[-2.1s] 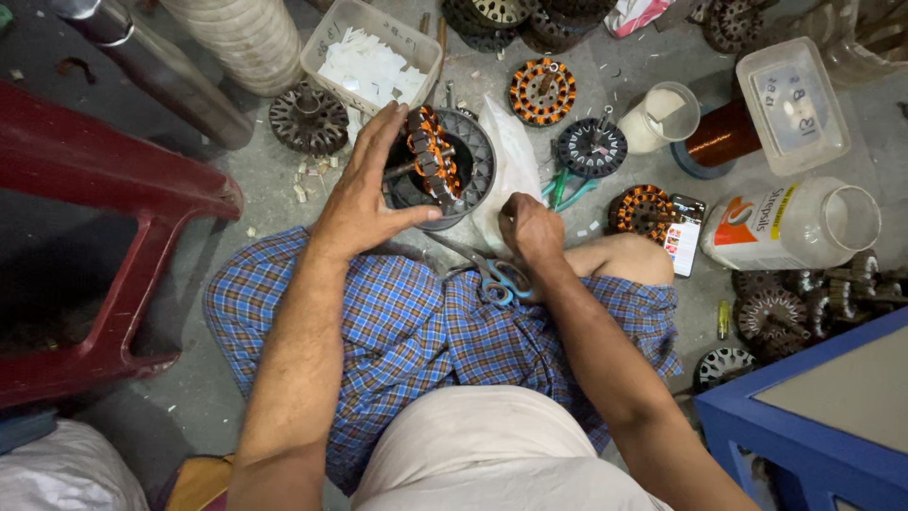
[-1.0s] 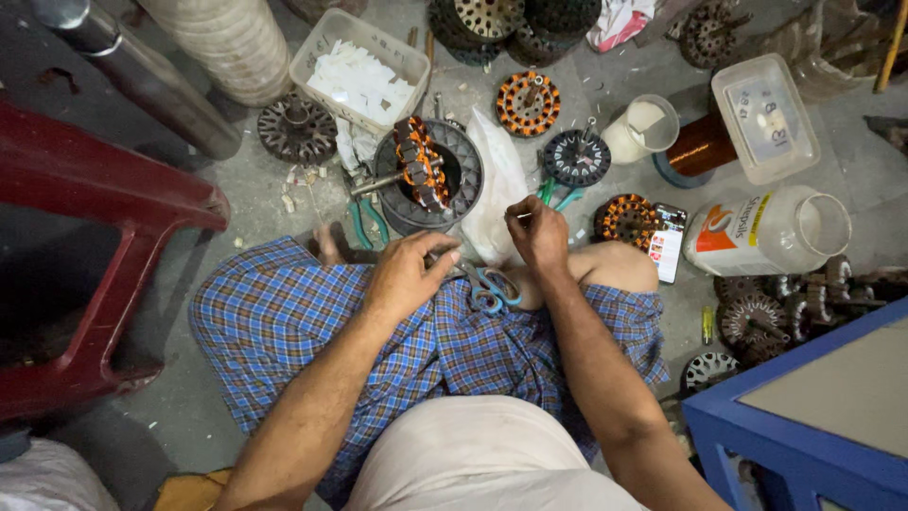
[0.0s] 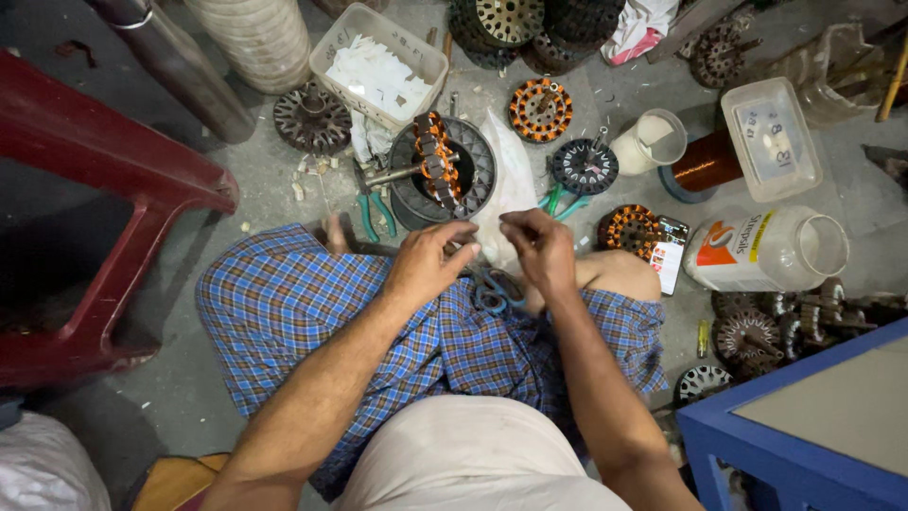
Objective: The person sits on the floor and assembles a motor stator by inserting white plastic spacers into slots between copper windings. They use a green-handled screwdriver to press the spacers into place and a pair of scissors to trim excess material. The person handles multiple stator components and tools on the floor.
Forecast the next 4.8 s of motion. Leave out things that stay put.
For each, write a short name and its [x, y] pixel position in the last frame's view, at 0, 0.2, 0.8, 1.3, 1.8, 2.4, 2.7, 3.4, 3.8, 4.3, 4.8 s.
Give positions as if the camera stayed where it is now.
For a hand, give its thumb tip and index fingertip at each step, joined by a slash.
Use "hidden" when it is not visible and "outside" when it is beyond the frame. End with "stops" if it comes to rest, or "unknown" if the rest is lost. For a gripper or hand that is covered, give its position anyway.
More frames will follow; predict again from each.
copper-wound stator with metal shaft: [436, 162] [436, 162] [436, 162] [436, 162] [452, 164] [461, 172] [460, 171] [463, 172] stops
small white plastic spacer: [505, 224] [487, 237] [485, 246] [475, 255] [473, 202] [478, 192] stops
left hand: [476, 248]/[473, 230] [484, 246]/[480, 236] [478, 249]/[478, 240] [476, 255]/[472, 247] [463, 212]/[460, 120] [457, 207]/[465, 126] [458, 204]/[466, 126] [453, 200]/[466, 132] stops
right hand: [507, 230]/[506, 221] [499, 244]/[496, 234] [491, 252]/[491, 237] [481, 258]/[483, 244] [483, 217]/[483, 200] [485, 204]/[490, 194] [485, 203]/[492, 195] [483, 205]/[485, 192] [484, 200]/[487, 190] [483, 206]/[490, 194] [488, 203]/[480, 187]

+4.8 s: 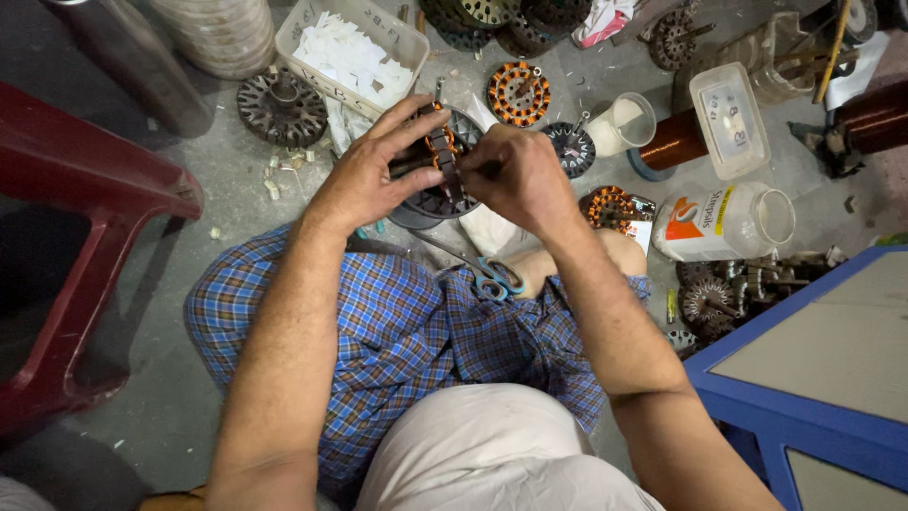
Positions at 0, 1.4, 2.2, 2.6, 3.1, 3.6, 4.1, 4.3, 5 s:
left hand: [441, 185]/[448, 116] [434, 186]/[426, 167] [432, 185]/[425, 168] [431, 186]/[424, 168] [427, 180]/[424, 171] [423, 180]/[420, 167] [432, 180]/[413, 131] [453, 225]/[429, 107] [471, 216]/[441, 98]
right hand: [471, 183]/[463, 167] [459, 174]/[461, 167] [456, 171]/[462, 164] [453, 173]/[462, 167] [450, 174]/[462, 165] [447, 171]/[461, 162] [534, 193]/[537, 191] [519, 216]/[527, 213] [531, 215]/[544, 195]

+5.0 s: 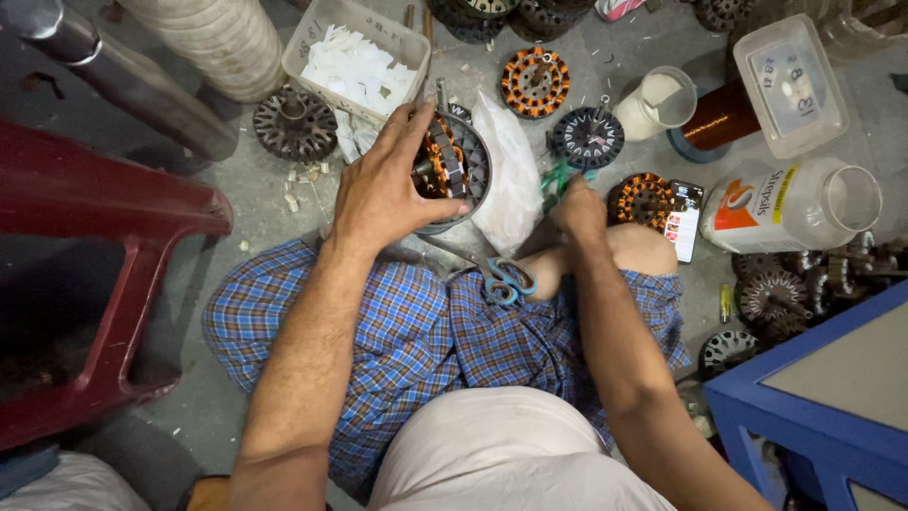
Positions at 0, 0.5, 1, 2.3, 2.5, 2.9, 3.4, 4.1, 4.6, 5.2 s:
green-handled screwdriver: [559, 182] [604, 155] [528, 175] [515, 173] [505, 184] [527, 195] [525, 205] [521, 230] [499, 228] [482, 207]
left hand: [465, 218]/[425, 98] [471, 217]/[437, 102] [472, 218]/[442, 101] [470, 218]/[447, 109] [472, 218]/[445, 116] [475, 217]/[449, 128] [478, 220]/[453, 126] [471, 208]/[452, 123] [465, 203]/[452, 123] [459, 199]/[456, 121]
right hand: [557, 206]/[572, 183] [537, 187]/[557, 169] [494, 187]/[518, 174] [500, 186]/[533, 160] [492, 193]/[521, 179] [495, 206]/[525, 198] [491, 210]/[509, 202] [488, 216]/[507, 219] [479, 216]/[492, 212] [469, 205]/[482, 191]

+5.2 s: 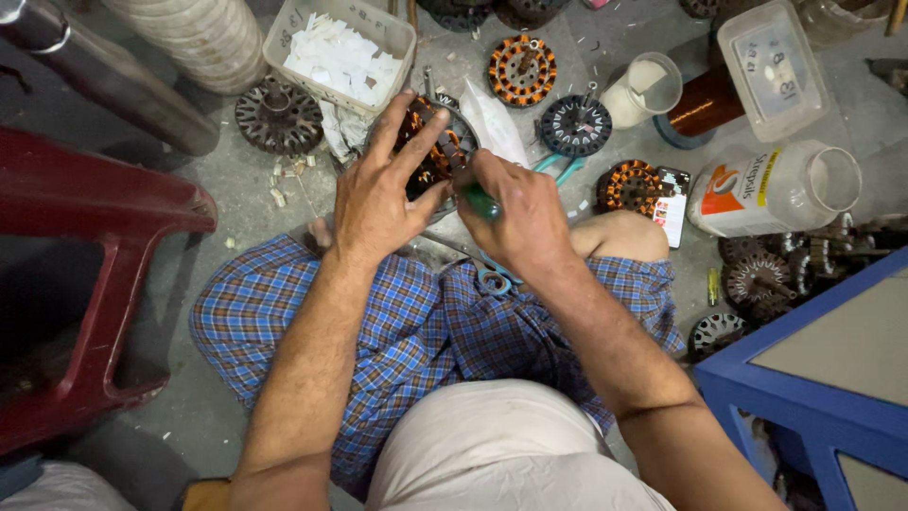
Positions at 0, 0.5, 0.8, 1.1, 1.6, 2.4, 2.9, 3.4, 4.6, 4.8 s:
copper-wound stator with metal shaft: [430, 146] [432, 150] [433, 151] [434, 152] [431, 153] [423, 154] [419, 158] [419, 155] [409, 175] [423, 161]
green-handled screwdriver: [477, 197] [534, 191] [524, 200] [515, 205] [500, 179] [506, 161] [490, 184] [474, 160] [368, 147] [454, 101]
left hand: [449, 194]/[443, 115] [448, 190]/[434, 121] [443, 188]/[433, 128] [440, 184]/[432, 129] [435, 182]/[431, 130] [425, 182]/[416, 134] [419, 187]/[415, 134] [455, 206]/[400, 113] [453, 197]/[399, 128] [449, 206]/[398, 155]
right hand: [460, 199]/[472, 184] [493, 184]/[512, 172] [487, 188]/[503, 184] [480, 188]/[491, 188] [472, 181]/[483, 174] [465, 171]/[477, 161] [459, 182]/[465, 179] [445, 169]/[451, 145] [399, 155]/[390, 130] [424, 130]/[434, 106]

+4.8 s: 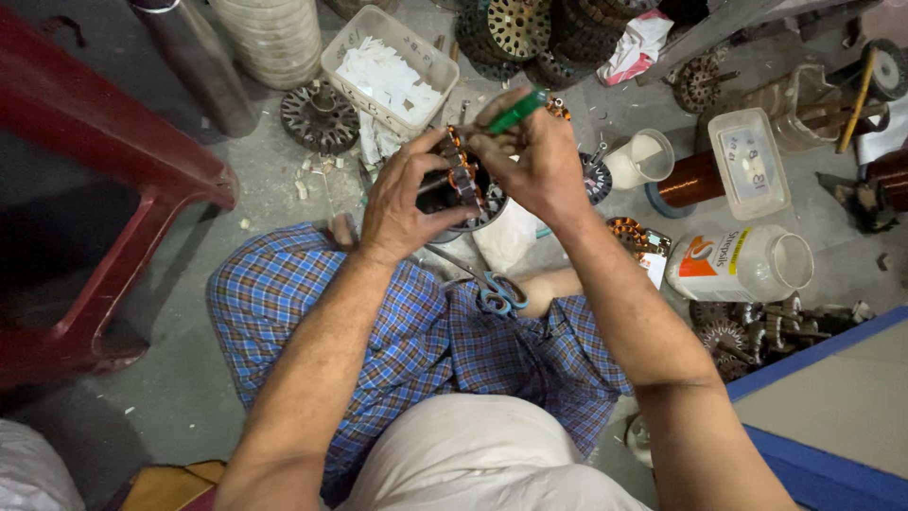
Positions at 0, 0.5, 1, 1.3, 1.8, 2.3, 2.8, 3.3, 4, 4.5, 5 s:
green-handled screwdriver: [505, 121] [499, 135] [514, 142] [513, 103] [507, 112] [540, 155] [549, 177] [536, 190] [531, 180] [544, 189] [553, 207]
left hand: [473, 215]/[441, 159] [476, 220]/[444, 178] [473, 223]/[450, 168] [469, 221]/[446, 169] [469, 221]/[442, 180] [476, 223]/[449, 128] [461, 201]/[452, 136] [451, 195]/[451, 140] [453, 195]/[452, 143] [454, 200]/[449, 130] [479, 222]/[453, 123]
right hand: [472, 141]/[488, 121] [473, 156]/[480, 131] [476, 160]/[491, 140] [475, 140]/[488, 107] [474, 146]/[489, 116] [492, 174]/[524, 151] [501, 186]/[532, 171] [493, 193]/[522, 181] [488, 179]/[516, 167] [531, 227]/[540, 202] [544, 237]/[556, 214]

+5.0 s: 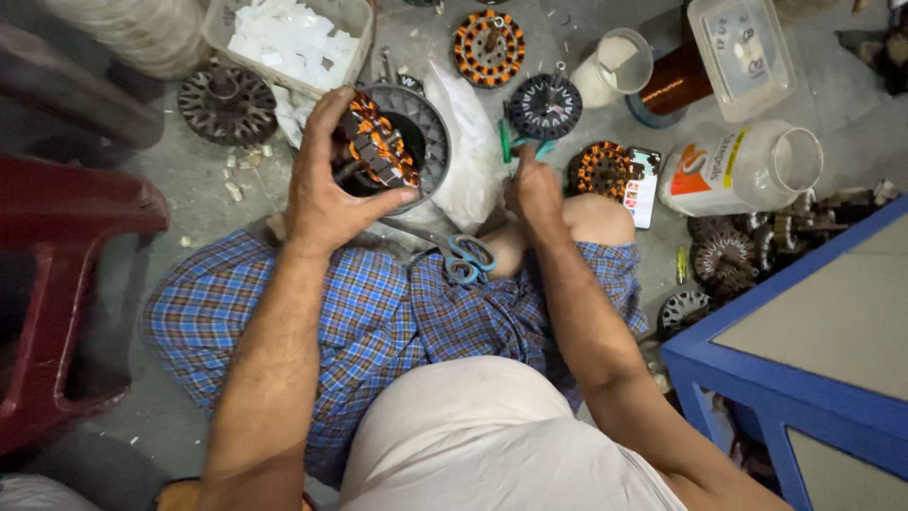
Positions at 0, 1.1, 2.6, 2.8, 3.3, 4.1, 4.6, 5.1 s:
small white plastic spacer: hidden hidden [425, 231] [422, 237] [424, 184] [410, 158] stops
left hand: [413, 197]/[344, 92] [314, 121]/[295, 71] [421, 238]/[418, 229] [417, 241]/[414, 234] [392, 201]/[383, 192] [392, 172]/[382, 154] [391, 171]/[381, 154] [387, 167]/[374, 155]
right hand: [513, 180]/[522, 152] [472, 197]/[468, 190] [434, 239]/[428, 223] [430, 240]/[426, 227] [439, 197]/[427, 182] [414, 171]/[414, 158] [412, 171]/[408, 159] [415, 166]/[414, 153]

